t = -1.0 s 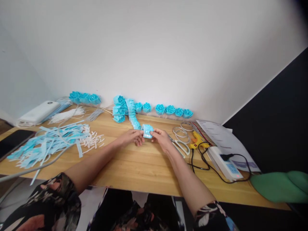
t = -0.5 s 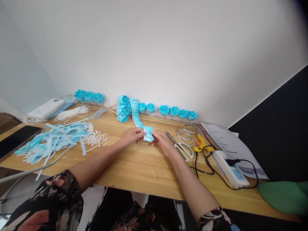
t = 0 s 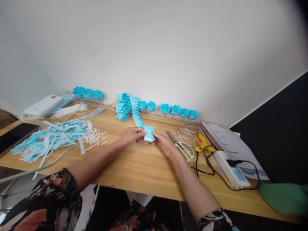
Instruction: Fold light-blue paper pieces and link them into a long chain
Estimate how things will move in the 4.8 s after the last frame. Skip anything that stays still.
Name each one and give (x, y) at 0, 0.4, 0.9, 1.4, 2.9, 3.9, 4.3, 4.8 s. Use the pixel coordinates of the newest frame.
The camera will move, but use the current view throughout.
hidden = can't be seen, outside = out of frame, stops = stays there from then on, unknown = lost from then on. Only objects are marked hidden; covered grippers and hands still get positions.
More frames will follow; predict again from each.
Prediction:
light-blue folded paper chain: (140, 124) (139, 123) (139, 123) (141, 124) (142, 126) (143, 126) (144, 126) (146, 127)

